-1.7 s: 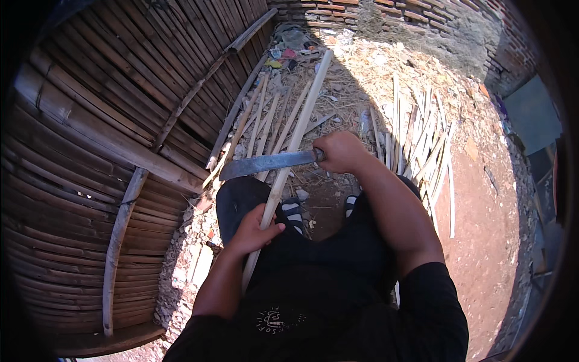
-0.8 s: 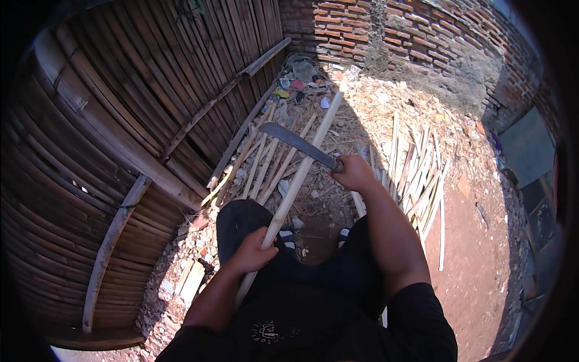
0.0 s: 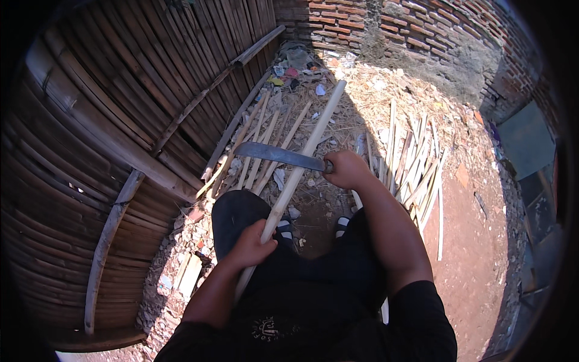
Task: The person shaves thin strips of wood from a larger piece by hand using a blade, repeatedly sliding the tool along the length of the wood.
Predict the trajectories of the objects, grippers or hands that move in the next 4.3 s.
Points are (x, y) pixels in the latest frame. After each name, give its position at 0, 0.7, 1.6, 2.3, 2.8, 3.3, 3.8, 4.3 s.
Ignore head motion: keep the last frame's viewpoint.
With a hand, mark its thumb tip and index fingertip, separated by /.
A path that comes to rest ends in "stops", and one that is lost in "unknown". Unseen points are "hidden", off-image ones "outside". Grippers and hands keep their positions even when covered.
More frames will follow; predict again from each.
machete with grey blade: (286, 157) (274, 179) (289, 141) (305, 126) (286, 144) (266, 191) (274, 178) (294, 145)
right hand: (325, 175)/(328, 166) (318, 185)/(321, 175) (321, 172)/(328, 162) (326, 162)/(335, 155) (322, 168)/(327, 160) (314, 189)/(313, 178) (316, 188)/(319, 176) (327, 172)/(332, 163)

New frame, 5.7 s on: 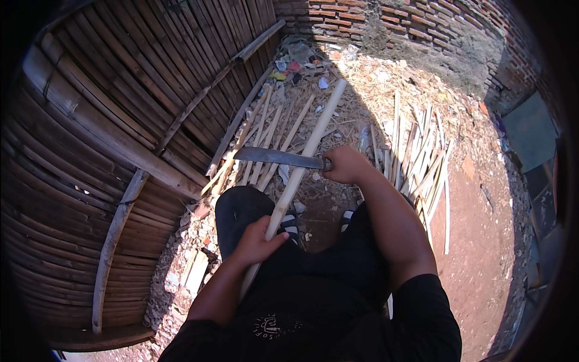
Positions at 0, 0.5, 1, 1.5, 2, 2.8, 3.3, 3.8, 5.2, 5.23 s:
machete with grey blade: (284, 157) (304, 131) (287, 156) (280, 168) (291, 149) (284, 162) (284, 163) (286, 164) (284, 169) (284, 170)
right hand: (324, 176)/(328, 164) (334, 161)/(340, 152) (328, 173)/(330, 162) (323, 181)/(326, 169) (328, 173)/(330, 161) (325, 179)/(328, 168) stops

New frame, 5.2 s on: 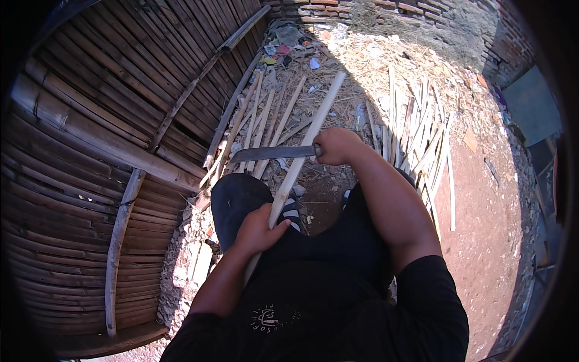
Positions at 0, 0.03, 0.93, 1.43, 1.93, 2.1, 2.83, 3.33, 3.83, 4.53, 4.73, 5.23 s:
machete with grey blade: (277, 152) (276, 153) (292, 120) (281, 136) (273, 155) (280, 136) (281, 128) (285, 123) (292, 110) (280, 134) (269, 161) (272, 154)
long pale bamboo strip: (291, 177) (291, 177) (292, 172) (291, 172) (289, 174) (291, 173) (281, 167) (282, 166) (285, 167) stops
right hand: (322, 163)/(320, 149) (321, 163)/(320, 149) (327, 143)/(335, 133) (320, 154)/(325, 141) (316, 163)/(318, 150) (320, 153)/(325, 140) (323, 148)/(329, 137) (325, 143)/(330, 133) (328, 137)/(332, 125) (320, 151)/(325, 140) (312, 163)/(315, 151) (315, 161)/(316, 148)

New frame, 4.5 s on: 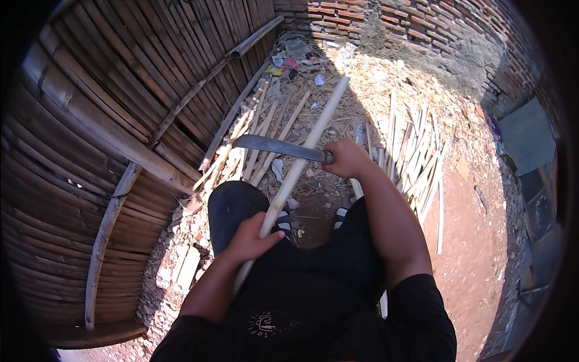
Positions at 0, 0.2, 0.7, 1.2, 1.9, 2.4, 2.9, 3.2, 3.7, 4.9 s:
machete with grey blade: (284, 148) (271, 173) (273, 166) (295, 134) (286, 144) (294, 134) (277, 161) (289, 140) (279, 157) (279, 159)
right hand: (321, 168)/(327, 158) (313, 179)/(316, 168) (315, 178)/(317, 165) (327, 161)/(333, 151) (322, 166)/(327, 155) (326, 160)/(332, 151) (317, 176)/(318, 164) (324, 165)/(328, 153) (320, 174)/(322, 163) (320, 177)/(323, 166)

